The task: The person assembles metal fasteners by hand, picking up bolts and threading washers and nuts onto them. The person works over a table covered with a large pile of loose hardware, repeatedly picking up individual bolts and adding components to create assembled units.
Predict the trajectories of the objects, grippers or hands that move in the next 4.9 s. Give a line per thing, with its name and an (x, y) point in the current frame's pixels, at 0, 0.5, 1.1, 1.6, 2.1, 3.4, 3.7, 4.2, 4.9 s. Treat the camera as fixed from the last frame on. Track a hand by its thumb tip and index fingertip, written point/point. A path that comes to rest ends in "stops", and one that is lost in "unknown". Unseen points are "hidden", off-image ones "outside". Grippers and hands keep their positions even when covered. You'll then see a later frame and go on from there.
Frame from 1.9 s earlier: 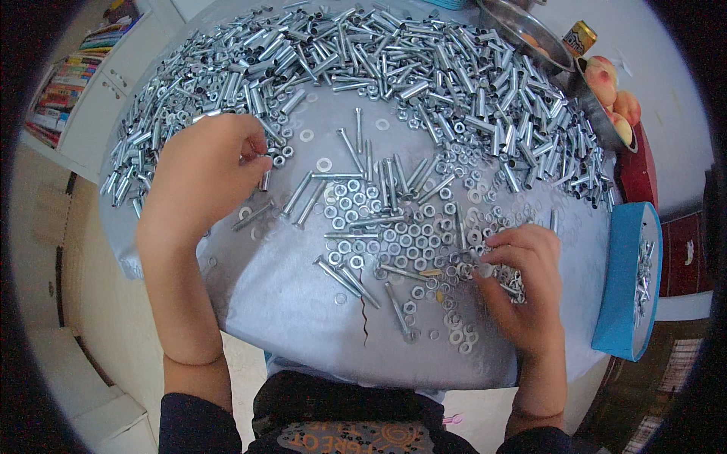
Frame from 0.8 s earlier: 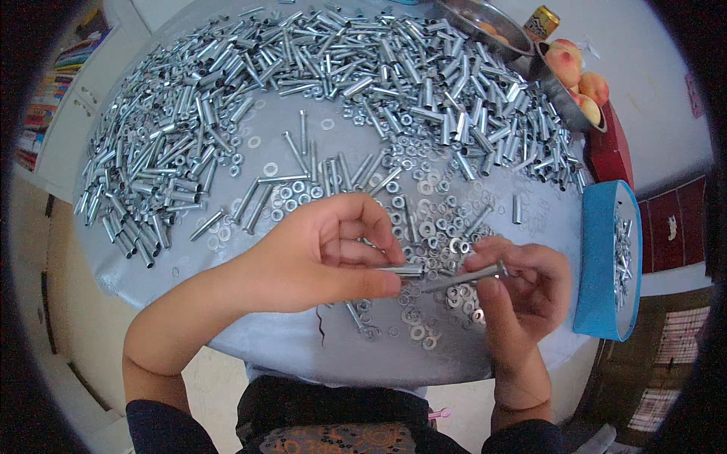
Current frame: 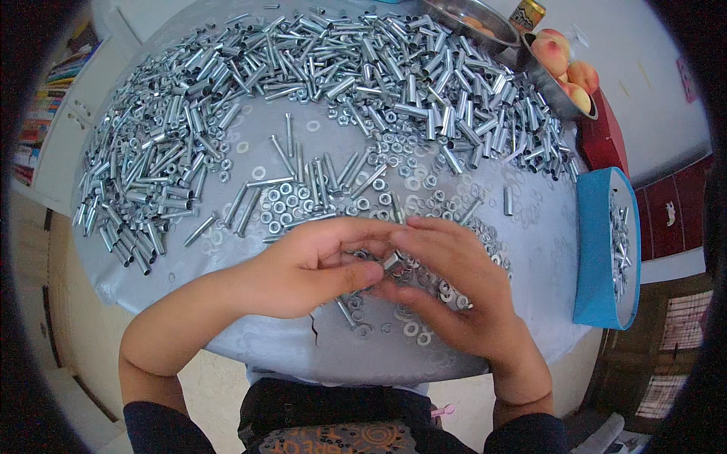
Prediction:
metal anchor sleeve: (389, 263) (350, 246) (374, 228) (378, 234) (387, 272) (378, 232) (382, 245) (369, 225) (370, 222)
steel bolt: (386, 267) (345, 261) (382, 233) (387, 238) (394, 277) (387, 236) (390, 248) (378, 229) (378, 226)
flat washer: hidden hidden (421, 237) (414, 250) (426, 294) (401, 240) (403, 254) (386, 234) (390, 230)
left hand: (375, 272)/(399, 233) (351, 205)/(365, 218) (350, 201)/(357, 210) (358, 211)/(357, 216) (364, 245)/(368, 246) (348, 206)/(358, 212) (360, 221)/(362, 223) (341, 202)/(353, 212) (345, 200)/(355, 211)
right hand: (403, 293)/(397, 254) (444, 249)/(432, 221) (437, 245)/(428, 231) (420, 263)/(430, 248) (430, 295)/(430, 275) (430, 265)/(433, 244) (424, 270)/(426, 245) (417, 274)/(408, 249) (412, 255)/(423, 228)

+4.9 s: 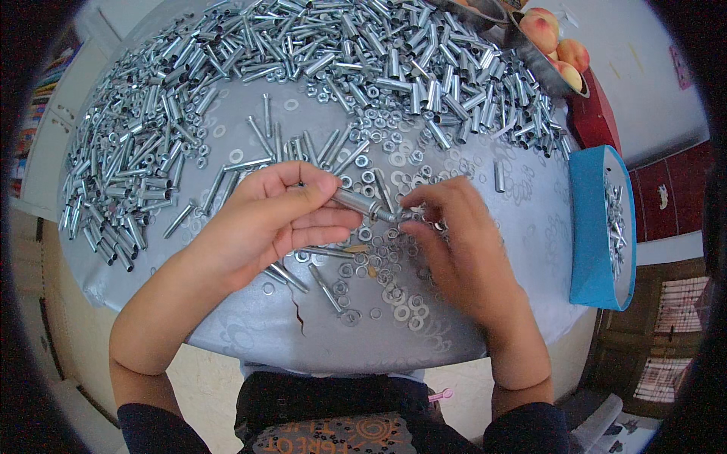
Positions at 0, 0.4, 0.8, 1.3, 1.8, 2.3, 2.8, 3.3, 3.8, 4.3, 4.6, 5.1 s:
metal anchor sleeve: (353, 201) (364, 209) (364, 213) (364, 213) (371, 231) (372, 233) (375, 252) (370, 260) (336, 205) (335, 207) (345, 212) (351, 211)
steel bolt: (362, 205) (371, 211) (371, 216) (371, 216) (378, 234) (379, 237) (381, 253) (378, 260) (343, 203) (342, 206) (350, 211) (357, 210)
flat washer: (375, 209) (389, 215) (390, 220) (390, 220) (396, 240) (396, 243) (393, 252) (390, 260) (357, 199) (355, 204) (364, 210) (372, 210)
hex nut: (406, 216) (405, 225) (407, 225) (406, 226) (408, 250) (411, 251) (403, 249) (406, 260) (404, 226) (404, 226) hidden hidden
left hand: (325, 178)/(336, 190) (333, 186)/(339, 192) (335, 191)/(339, 200) (336, 196)/(337, 196) (346, 207)/(348, 210) (343, 211)/(347, 213) (364, 247)/(345, 263) (357, 230)/(340, 289) (323, 169)/(299, 239) (319, 173)/(298, 239) (327, 183)/(312, 232) (335, 188)/(327, 237)
right hand: (400, 235)/(410, 205) (402, 245)/(411, 211) (405, 247)/(412, 213) (410, 238)/(420, 211) (398, 267)/(421, 250) (391, 270)/(415, 253) (389, 277)/(403, 247) (419, 293)/(411, 267) (426, 217)/(422, 207) (430, 236)/(421, 229) (401, 263)/(386, 249) (386, 265)/(370, 238)

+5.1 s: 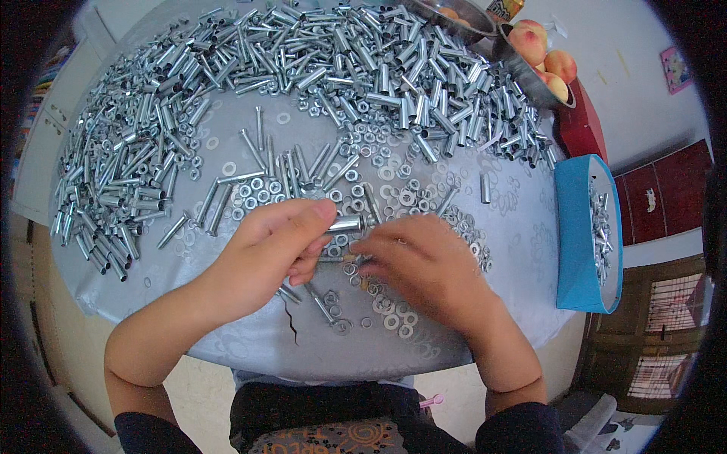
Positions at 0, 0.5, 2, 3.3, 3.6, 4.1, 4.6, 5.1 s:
metal anchor sleeve: (343, 225) (353, 246) (367, 268) (355, 261) (365, 289) (357, 269) (355, 275) (351, 276)
steel bolt: (349, 224) (360, 246) (372, 269) (362, 262) (368, 289) (363, 269) (362, 276) (357, 276)
flat washer: (362, 224) (373, 246) (384, 269) (374, 263) (376, 266) (380, 272) stops
hex nut: hidden hidden (394, 271) (381, 262) (383, 266) (387, 272) (390, 278) (386, 278)
small spring washer: (357, 259) (381, 246) (389, 269) (377, 263) hidden hidden hidden hidden
left hand: (327, 203)/(319, 249) (337, 223)/(329, 264) (356, 259)/(335, 281) (342, 254)/(326, 276) (356, 281)/(336, 292) (357, 284)/(342, 275) (354, 293)/(346, 276) (357, 295)/(342, 275)
right hand: (376, 275)/(360, 249) (385, 264)/(378, 228) (378, 296)/(382, 247) (373, 285)/(382, 257) (375, 291)/(382, 277) (373, 283)/(377, 266) (363, 299)/(364, 266) (379, 297)/(373, 268)

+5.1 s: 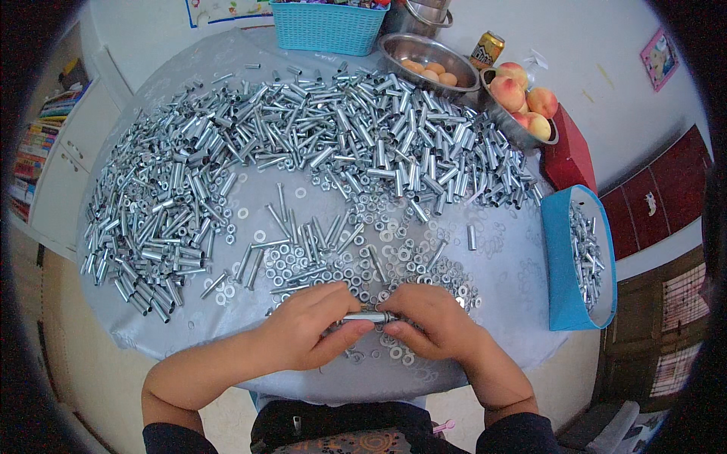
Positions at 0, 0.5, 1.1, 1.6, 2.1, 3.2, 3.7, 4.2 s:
metal anchor sleeve: (361, 318) (362, 317) (374, 313) (374, 308) (377, 313) (375, 306) (373, 301) (376, 313)
steel bolt: (366, 318) (366, 319) (377, 313) (379, 308) (380, 313) (378, 306) (377, 301) (378, 313)
flat washer: (383, 318) (381, 320) (387, 314) (392, 309) hidden (398, 306) (397, 300) hidden
hex nut: (390, 318) (388, 320) (392, 315) (397, 309) (397, 317) (403, 307) (404, 299) (402, 312)
left hand: (366, 331)/(355, 317) (362, 329)/(351, 319) (362, 315)/(371, 297) (360, 322)/(373, 299) (362, 323)/(374, 300) (360, 323)/(369, 294) (352, 316)/(363, 293) (354, 318)/(366, 299)
right hand: (383, 333)/(378, 311) (384, 335)/(377, 308) (389, 328)/(383, 303) (385, 321)/(388, 306) (388, 323)/(386, 300) (390, 323)/(393, 302) (400, 319)/(400, 305) (393, 330)/(399, 318)

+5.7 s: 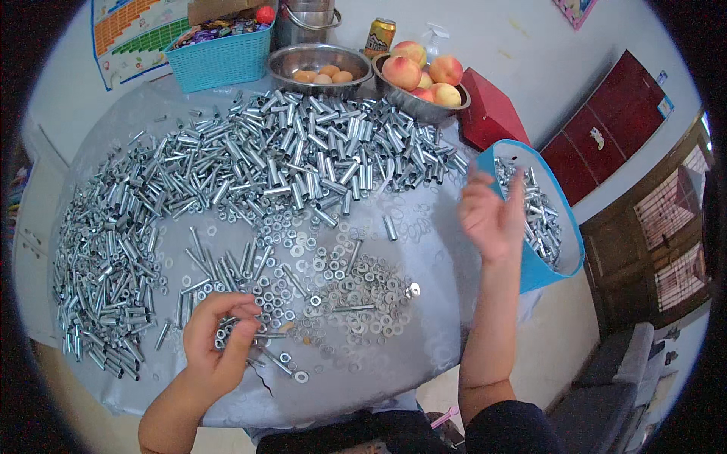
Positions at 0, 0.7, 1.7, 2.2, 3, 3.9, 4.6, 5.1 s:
steel bolt: (162, 334) hidden hidden (198, 306) hidden hidden hidden hidden
metal anchor sleeve: hidden hidden hidden hidden hidden hidden (304, 245) (306, 260)
left hand: (250, 323)/(246, 299) (205, 290)/(190, 264) (161, 324)/(160, 315) (199, 319)/(194, 305) (207, 274)/(206, 244) (220, 277)/(220, 256) (224, 280)/(224, 258) (213, 268)/(218, 252)
right hand: (505, 168)/(479, 170) (315, 314)/(302, 295) (331, 307)/(318, 295) (331, 312)/(318, 298) (328, 310)/(317, 299) (291, 209)/(271, 174) (317, 239)/(296, 228) (325, 260)/(305, 251)

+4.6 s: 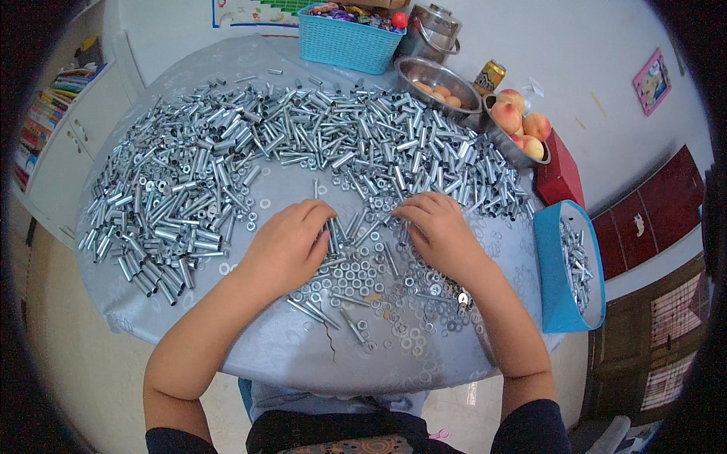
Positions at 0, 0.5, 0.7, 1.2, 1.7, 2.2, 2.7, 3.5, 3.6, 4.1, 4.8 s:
metal anchor sleeve: (403, 230) (403, 243) (412, 259) (402, 279) (401, 284) (396, 291) (398, 289) (404, 288) (406, 285) (401, 280) (398, 293)
steel bolt: hidden hidden hidden hidden (354, 242) (381, 270) (382, 273) (390, 278) (392, 279) (396, 281) (396, 293)
left hand: (324, 236)/(331, 217) (333, 219)/(346, 206) (340, 220)/(355, 203) (327, 249)/(359, 232) (337, 245)/(357, 238) (364, 265)/(378, 251) (365, 269)/(378, 252) (372, 283)/(380, 264) (374, 288)/(382, 269) (375, 297)/(377, 277) (374, 300)/(377, 283)
right hand: (416, 229)/(402, 214) (418, 249)/(406, 236) (411, 272)/(409, 254) (404, 293)/(402, 273) (403, 298)/(400, 277) (398, 307)/(392, 283) (401, 305)/(395, 281) (401, 304)/(399, 280) (403, 300)/(403, 276) (411, 292)/(413, 271) (408, 307)/(411, 287)

